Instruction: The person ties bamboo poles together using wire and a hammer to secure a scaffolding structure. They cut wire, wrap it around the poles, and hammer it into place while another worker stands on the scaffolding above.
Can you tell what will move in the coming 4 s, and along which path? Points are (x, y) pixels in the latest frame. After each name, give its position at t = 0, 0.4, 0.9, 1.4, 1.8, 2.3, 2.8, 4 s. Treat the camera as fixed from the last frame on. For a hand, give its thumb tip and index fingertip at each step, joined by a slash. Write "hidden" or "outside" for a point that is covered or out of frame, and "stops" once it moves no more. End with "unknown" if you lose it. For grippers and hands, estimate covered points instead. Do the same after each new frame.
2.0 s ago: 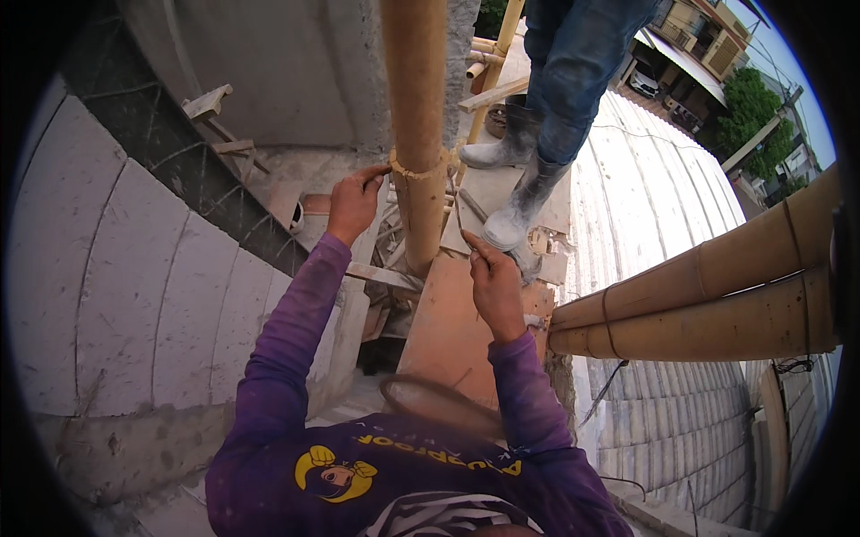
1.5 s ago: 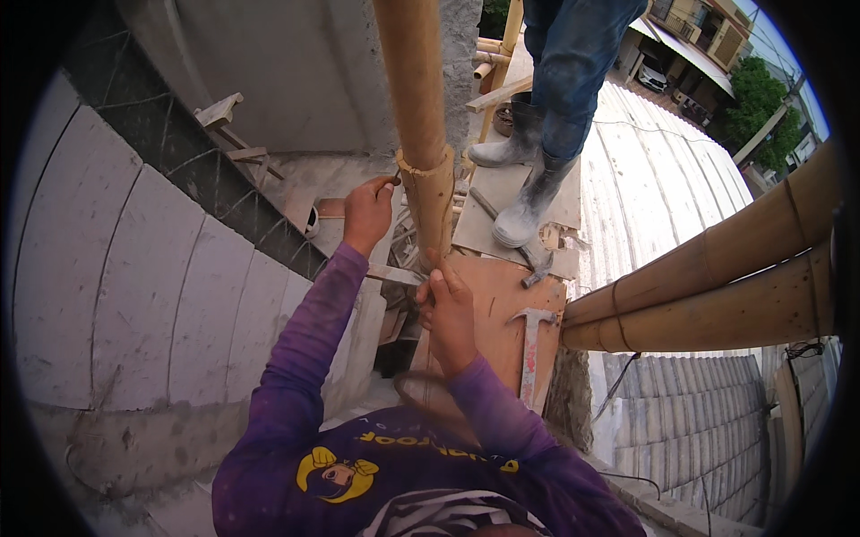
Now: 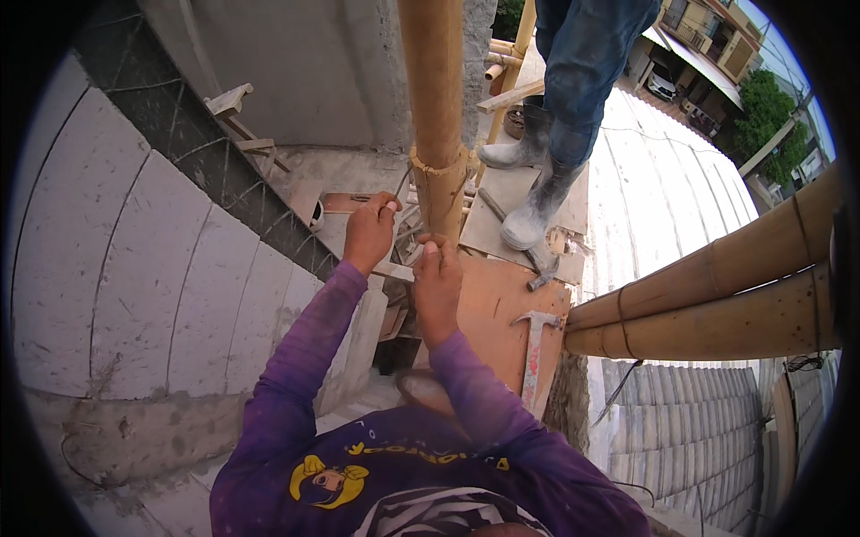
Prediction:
length of dark tie wire: (464, 185) (457, 184) (454, 192) (457, 184) (454, 185) (454, 187) (447, 191) (455, 213)
left hand: (391, 202)/(395, 203) (395, 206)/(406, 195) (390, 212)/(399, 210) (393, 202)/(400, 210) (392, 209)/(394, 205) (382, 198)/(385, 201) (377, 194)/(379, 198) (412, 166)/(418, 171)
right hand: (430, 242)/(419, 241) (421, 233)/(411, 238) (423, 234)/(413, 240) (405, 209)/(399, 213) (407, 201)/(402, 205) (427, 191)/(398, 198) (418, 195)/(391, 207) (437, 151)/(423, 154)

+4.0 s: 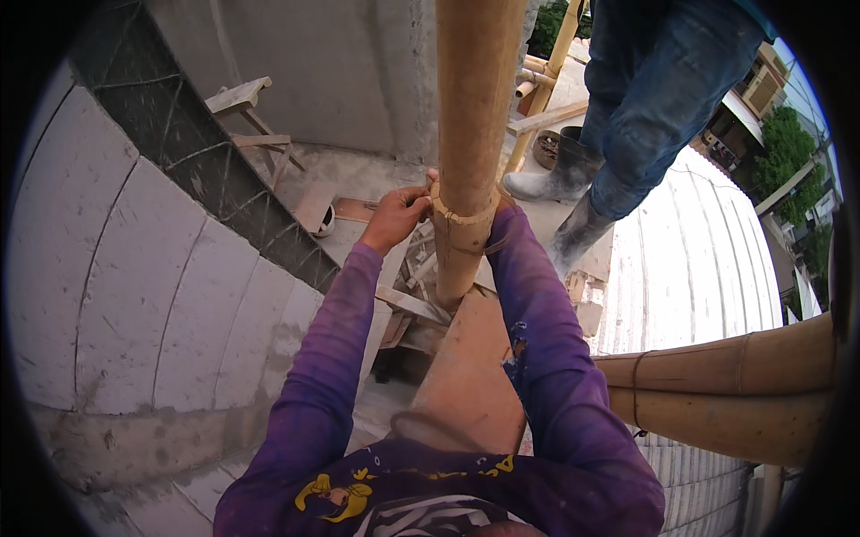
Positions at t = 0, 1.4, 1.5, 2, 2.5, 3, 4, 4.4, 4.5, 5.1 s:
length of dark tie wire: (468, 251) (487, 219) (485, 219) (474, 241) (476, 259) (474, 254) (461, 221) (460, 220) (461, 220) (466, 249)
left hand: (427, 198)/(433, 202) (435, 193)/(445, 181) (432, 187)/(446, 179) (465, 224)/(436, 172) (457, 199)/(440, 164) (437, 163)/(438, 167) (419, 182)/(418, 185) (416, 187)/(427, 172) (416, 187)/(427, 166) (420, 189)/(432, 166)
right hand: (456, 178)/(441, 180) (553, 160)/(536, 159) (545, 162)/(529, 161) (502, 172)/(485, 166) (502, 183)/(498, 155) (489, 172)/(492, 138) (526, 173)/(511, 177) (529, 158)/(507, 167) (515, 159)/(504, 162) (495, 177)/(501, 145)

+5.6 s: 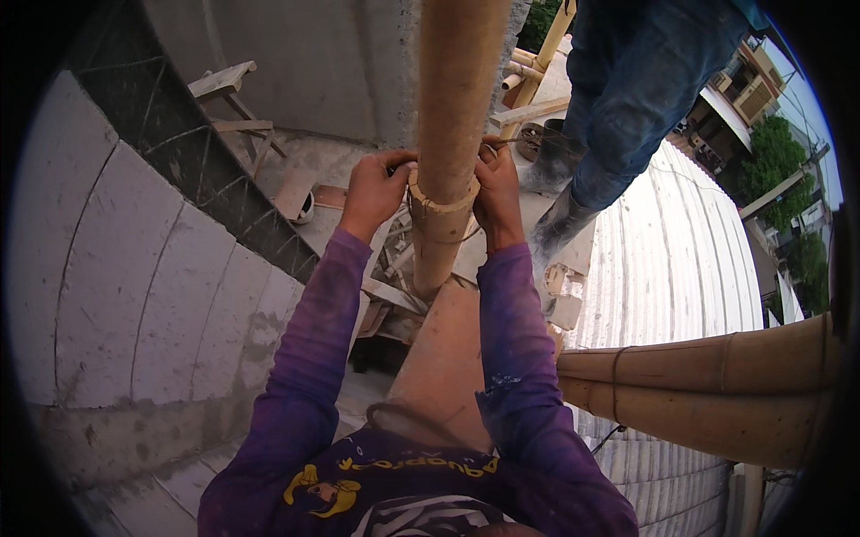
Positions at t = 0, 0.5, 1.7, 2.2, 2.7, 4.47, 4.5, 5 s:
length of dark tie wire: (446, 242) (440, 226) (436, 228) (435, 230) (433, 226) (432, 228) (433, 229) (426, 234)
left hand: (409, 165)/(413, 155) (402, 169)/(402, 164) (395, 220)/(401, 216) (414, 238)/(429, 238) (415, 243)/(429, 241) (404, 242)/(403, 220) (406, 241)/(404, 218) (394, 221)/(391, 197)
right hand: (467, 154)/(479, 137) (504, 155)/(488, 158) (525, 193)/(496, 189) (459, 264)/(464, 229) (469, 252)/(468, 223) (465, 213)/(475, 209) (465, 213)/(475, 209) (461, 216)/(464, 205)

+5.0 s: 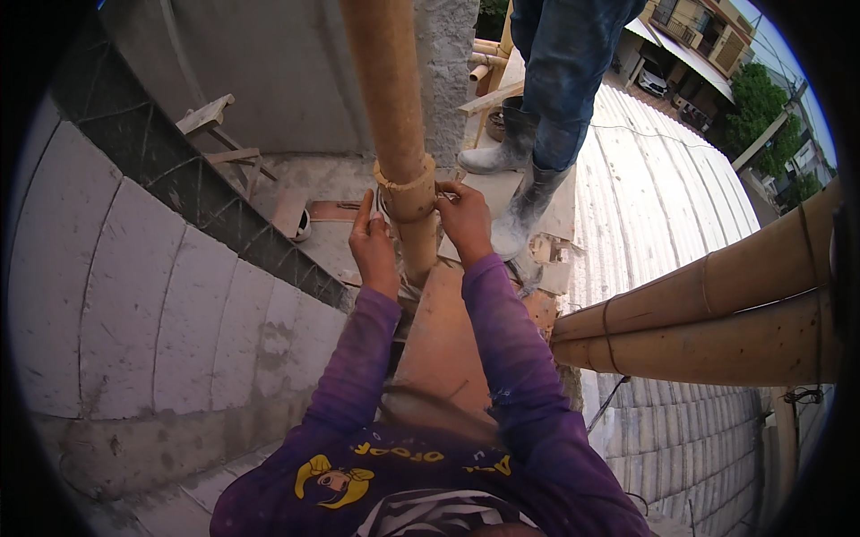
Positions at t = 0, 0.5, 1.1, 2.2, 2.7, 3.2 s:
left hand: (378, 210)/(372, 190) (379, 214)/(383, 202) (375, 204)/(383, 201) (370, 217)/(378, 215) (340, 190)/(346, 192) (394, 225)/(405, 225)
right hand: (439, 198)/(442, 187) (442, 190)/(447, 187) (438, 194)/(444, 189) (463, 194)/(462, 193) (481, 181)/(473, 174) (447, 221)/(434, 229)

